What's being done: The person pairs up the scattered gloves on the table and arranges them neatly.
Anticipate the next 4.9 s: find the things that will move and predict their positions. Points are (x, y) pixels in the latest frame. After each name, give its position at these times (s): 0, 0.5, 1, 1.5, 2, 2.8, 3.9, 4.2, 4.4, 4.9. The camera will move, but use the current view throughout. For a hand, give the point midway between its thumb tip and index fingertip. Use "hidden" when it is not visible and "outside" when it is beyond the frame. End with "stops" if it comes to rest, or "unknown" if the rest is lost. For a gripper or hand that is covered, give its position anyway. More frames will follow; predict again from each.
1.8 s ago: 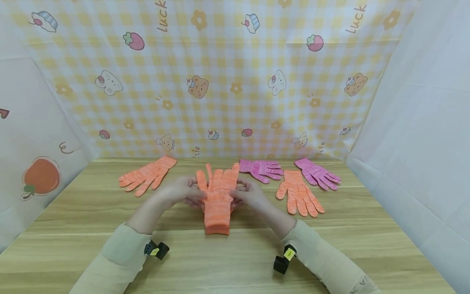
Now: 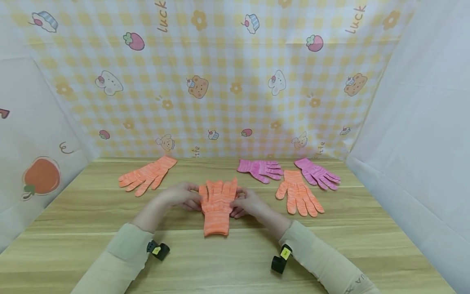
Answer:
left hand: (201, 196) (197, 190) (198, 198) (196, 201) (196, 201) (197, 199) (196, 201) (196, 196) (195, 188) (199, 182)
right hand: (228, 199) (231, 197) (230, 198) (231, 198) (233, 197) (232, 198) (214, 227) (214, 233) stops

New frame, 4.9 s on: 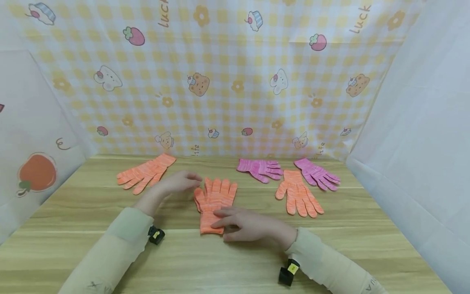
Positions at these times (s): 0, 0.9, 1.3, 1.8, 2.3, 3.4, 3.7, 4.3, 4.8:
left hand: (198, 181) (206, 182) (205, 182) (205, 183) (201, 186) (198, 187) (198, 187) (197, 187) (190, 172)

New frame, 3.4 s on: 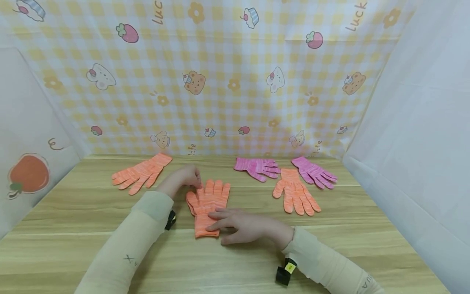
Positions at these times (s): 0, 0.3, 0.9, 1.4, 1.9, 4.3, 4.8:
left hand: (195, 186) (195, 187) (194, 186) (186, 172) (159, 159) unknown
right hand: (210, 237) (210, 237) (208, 233) (199, 209) (189, 190) (153, 176) (152, 177)

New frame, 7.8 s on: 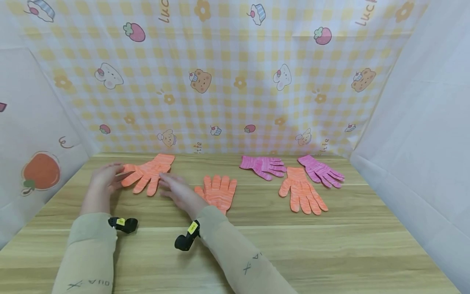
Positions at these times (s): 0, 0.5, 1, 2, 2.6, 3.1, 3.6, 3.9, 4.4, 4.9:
orange knit glove: (153, 169) (152, 171) (153, 172) (153, 173) (149, 172) (152, 170) (158, 167) (164, 167) (175, 168) (186, 169)
right hand: (155, 174) (158, 172) (159, 172) (156, 169) (160, 166) (167, 162) (175, 161) (180, 164) (184, 169) (191, 173)

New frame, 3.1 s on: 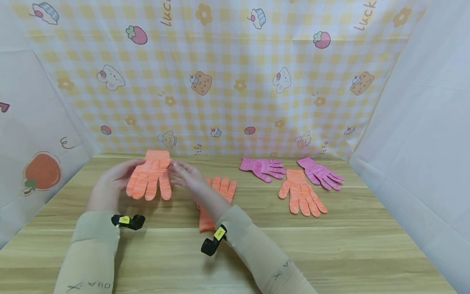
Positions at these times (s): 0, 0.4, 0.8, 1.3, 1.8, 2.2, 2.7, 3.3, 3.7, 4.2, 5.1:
orange knit glove: (152, 171) (159, 168) (165, 168) (175, 168) (186, 170) (192, 173) (200, 177) (207, 180) (211, 181) (210, 183) (213, 173)
right hand: (167, 163) (176, 162) (180, 164) (184, 170) (191, 174) (197, 176) (206, 180) (214, 183) (219, 182) (219, 188) (223, 198)

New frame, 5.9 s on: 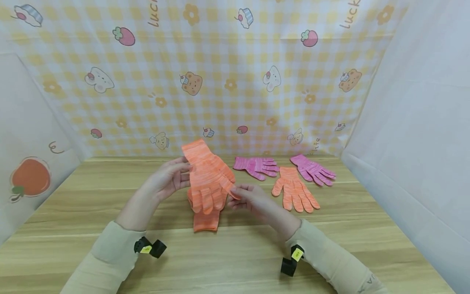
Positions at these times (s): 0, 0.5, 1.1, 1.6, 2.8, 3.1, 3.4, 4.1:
orange knit glove: (209, 172) (211, 175) (219, 180) (221, 185) (222, 174) (223, 172) (223, 171) (231, 176)
left hand: (191, 162) (195, 167) (200, 175) (207, 178) (214, 172) (215, 171) (215, 172) (223, 178)
right hand: (227, 192) (233, 189) (244, 182) (245, 181) (245, 193) (247, 197) (247, 198) (258, 183)

